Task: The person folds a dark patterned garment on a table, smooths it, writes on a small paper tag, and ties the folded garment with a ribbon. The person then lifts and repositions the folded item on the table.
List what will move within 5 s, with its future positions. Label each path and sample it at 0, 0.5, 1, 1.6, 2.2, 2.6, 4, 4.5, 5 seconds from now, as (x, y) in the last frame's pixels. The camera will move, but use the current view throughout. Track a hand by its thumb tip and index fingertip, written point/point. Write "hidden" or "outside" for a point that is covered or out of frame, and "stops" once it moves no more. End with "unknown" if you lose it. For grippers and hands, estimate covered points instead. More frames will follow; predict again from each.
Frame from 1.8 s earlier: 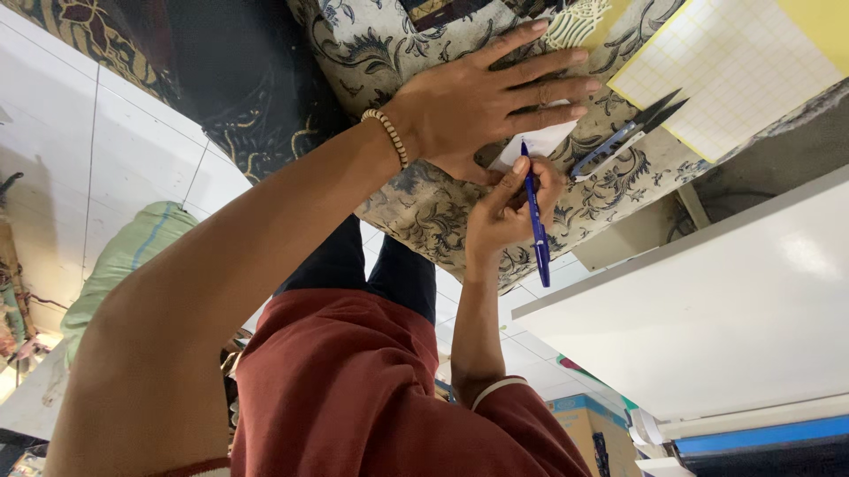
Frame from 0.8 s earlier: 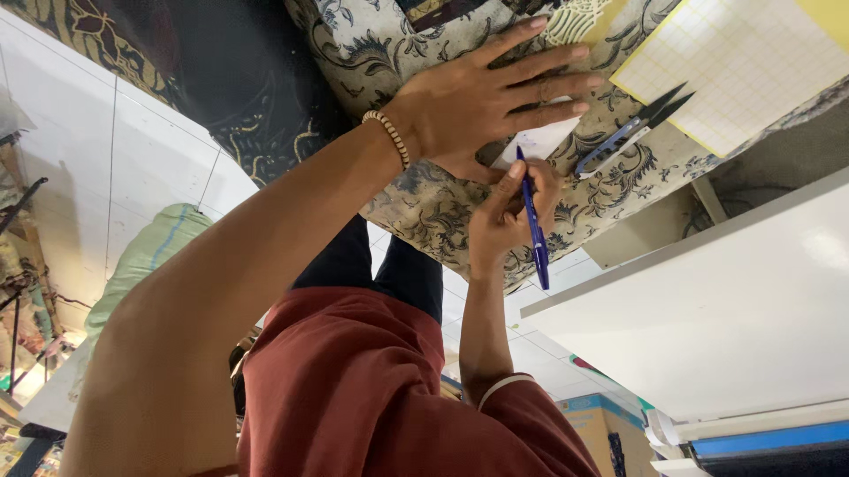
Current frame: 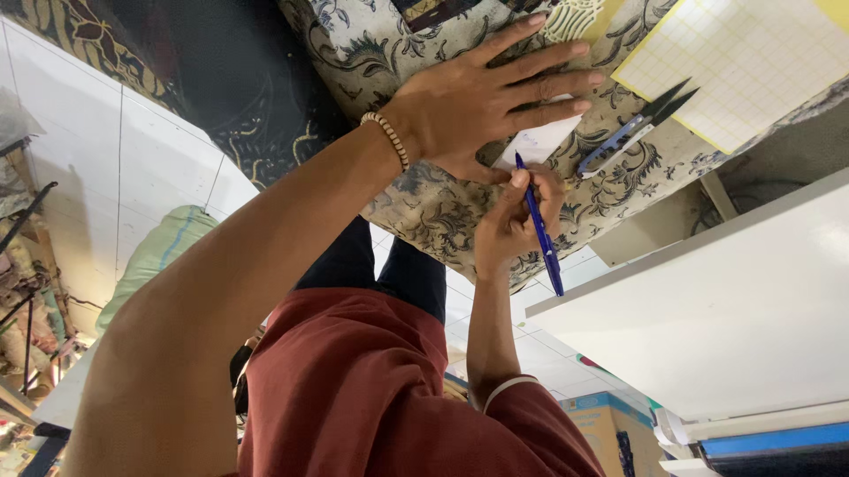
right hand: (523, 170)/(525, 175) (526, 168)/(524, 175) (529, 172)/(529, 179) (537, 177)/(536, 180) (539, 177)/(538, 182) (524, 178)/(527, 183) stops

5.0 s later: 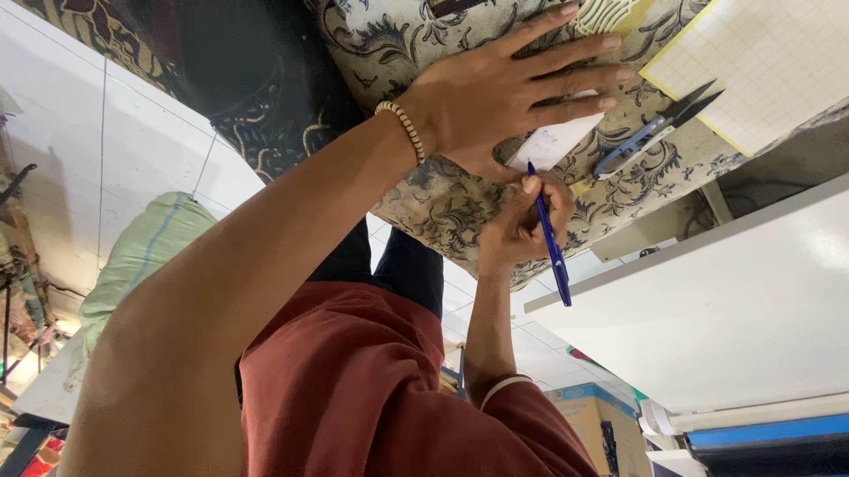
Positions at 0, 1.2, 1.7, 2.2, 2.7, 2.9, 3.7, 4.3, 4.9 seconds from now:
blue ballpoint pen: (549, 233) (551, 234) (552, 236) (555, 247) (553, 245) (549, 243) (556, 247) (568, 250) (680, 160)
white paper tag with writing: (557, 138) (562, 135) (561, 136) (561, 135) (561, 136) (561, 137) (561, 139) (562, 136) (572, 119)
left hand: (523, 190)/(618, 97) (525, 190)/(621, 97) (526, 194)/(619, 97) (519, 198)/(615, 99) (515, 198)/(616, 100) (514, 196)/(618, 99) (520, 199)/(617, 101) (517, 198)/(621, 98) (527, 168)/(606, 64)
right hand: (534, 177)/(536, 180) (540, 177)/(539, 182) (540, 179)/(540, 185) (540, 195)/(542, 197) (538, 193)/(540, 193) (537, 190)/(539, 191) (538, 192)/(542, 195) (547, 198)/(546, 202) (627, 169)/(645, 169)

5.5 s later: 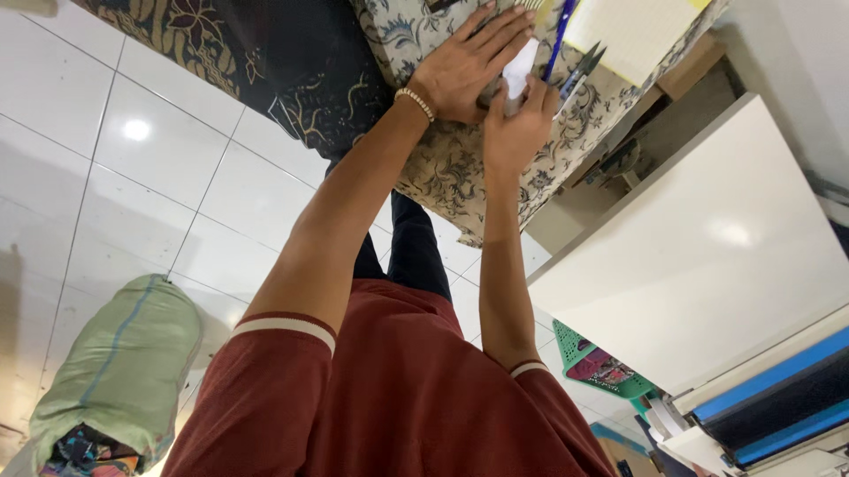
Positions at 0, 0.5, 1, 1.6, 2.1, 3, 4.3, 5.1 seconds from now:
white paper tag with writing: (519, 69) (525, 62) (528, 126) (405, 190) (323, 230) (325, 222) (319, 244) (314, 252)
blue-handled thread snips: (577, 77) (577, 77) (577, 77) (577, 77) (577, 77) (541, 132) (270, 405) (253, 419)
left hand: (497, 100)/(532, 24) (495, 105)/(533, 17) (491, 110)/(502, 90) (407, 167)/(403, 161) (346, 228)/(339, 220) (328, 212)/(342, 214) (314, 242)/(307, 232) (311, 250)/(302, 240)
right hand: (505, 84)/(528, 76) (506, 72)/(514, 72) (527, 121)/(513, 130) (421, 214)/(436, 207) (337, 230)/(348, 208) (539, 109)/(574, 102) (333, 262)/(334, 260) (333, 264)/(335, 269)

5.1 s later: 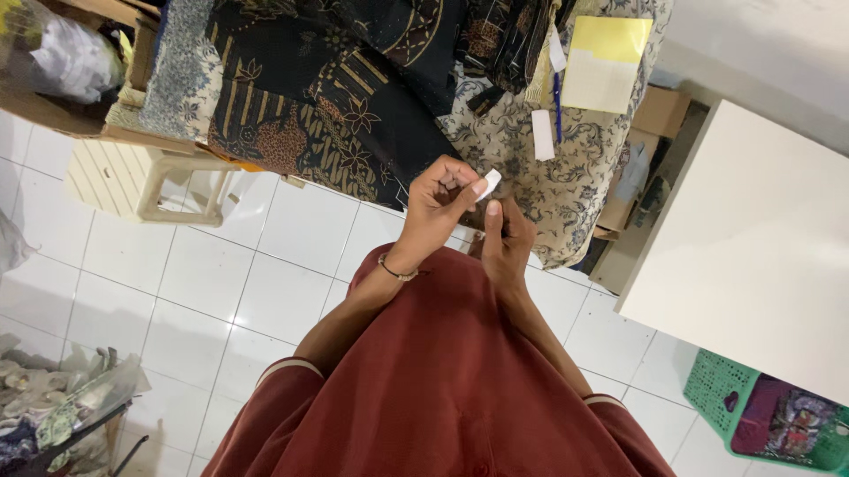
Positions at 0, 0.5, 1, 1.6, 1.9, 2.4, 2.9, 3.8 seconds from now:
white paper tag with writing: (484, 187) (483, 193) (475, 198) (467, 195) (415, 203) (343, 278) (244, 284) (165, 323)
blue-handled thread snips: (496, 199) (488, 204) (474, 206) (472, 207) (498, 179) (496, 203) (369, 245) hidden
left hand: (482, 186)/(475, 180) (481, 192)/(478, 187) (476, 196)/(473, 192) (465, 194)/(463, 190) (425, 201)/(426, 198) (341, 270)/(349, 269) (237, 279)/(246, 276) (158, 316)/(164, 314)
right hand: (495, 202)/(493, 223) (499, 209)/(497, 223) (494, 215)/(502, 237) (494, 221)/(495, 238) (512, 183)/(517, 182) (517, 205)/(528, 184) (271, 213)/(268, 208) (261, 193)/(271, 197)

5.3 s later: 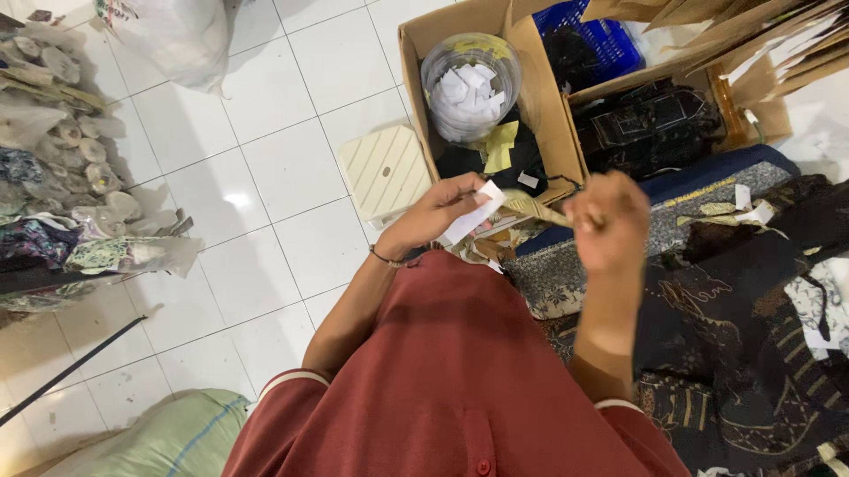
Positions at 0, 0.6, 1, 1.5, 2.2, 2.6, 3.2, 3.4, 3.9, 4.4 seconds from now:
white paper tag with writing: (474, 213) (469, 216) (472, 224) (482, 215) (483, 210) (490, 207) (535, 248) (514, 226) (484, 163) (474, 168)
pale yellow fabric ribbon: (537, 209) (492, 224) (495, 231) (493, 236) (482, 240) (544, 183) (570, 226) (562, 229) (470, 216) (450, 199)
left hand: (485, 197)/(490, 204) (477, 200)/(474, 186) (482, 208)/(488, 190) (485, 207)/(487, 202) (484, 201)/(481, 198) (485, 209)/(481, 202) (511, 223)/(510, 225) (515, 235)/(483, 227) (465, 195)/(472, 198) (446, 191)/(452, 201)
right hand: (599, 186)/(605, 207) (481, 203)/(484, 193) (492, 201)/(506, 169) (500, 200)/(514, 166) (497, 208)/(498, 200) (628, 156)/(622, 158) (646, 152)/(638, 153) (652, 164)/(633, 161) (490, 193)/(489, 196) (480, 199)/(473, 171)

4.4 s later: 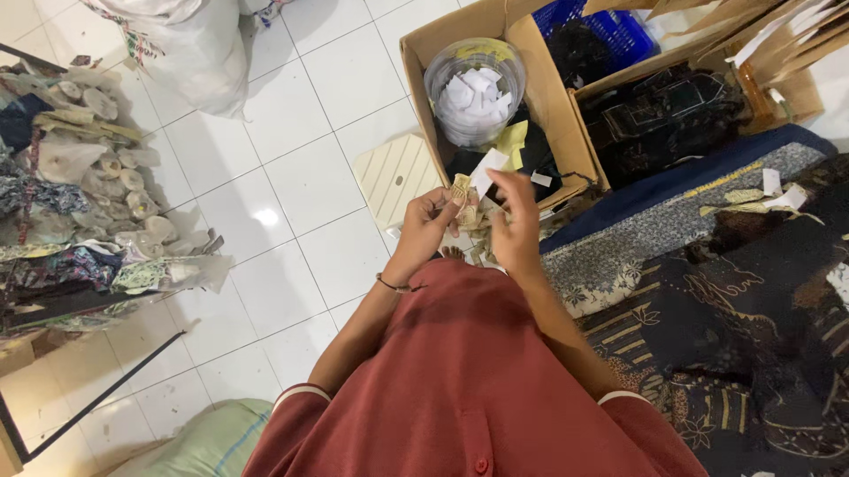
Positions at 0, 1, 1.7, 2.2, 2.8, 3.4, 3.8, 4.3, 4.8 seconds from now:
white paper tag with writing: (487, 172) hidden (451, 173) (511, 232) (614, 296) (675, 334) (683, 325) (693, 313) hidden
pale yellow fabric ribbon: (464, 205) (446, 186) (443, 210) (540, 253) (632, 376) (694, 281) (694, 242) (708, 251) (711, 186)
folded dark patterned garment: hidden hidden hidden (680, 455) (680, 455) (817, 391) (770, 334) outside (810, 329)
left hand: (460, 197)/(467, 206) (444, 191)/(446, 205) (439, 206)/(433, 215) (464, 200)/(444, 203) (618, 271)/(596, 257) (724, 238)/(760, 221) (696, 328)/(667, 301) (686, 310)/(712, 306) (679, 246)/(702, 241)
right hand: (495, 204)/(485, 176) (463, 219)/(470, 205) (444, 219)/(462, 165) (596, 269)/(615, 244) (665, 472)/(668, 476) (697, 384)/(717, 392) (706, 334)/(716, 323) (792, 389)/(804, 379) (728, 315)/(711, 299)

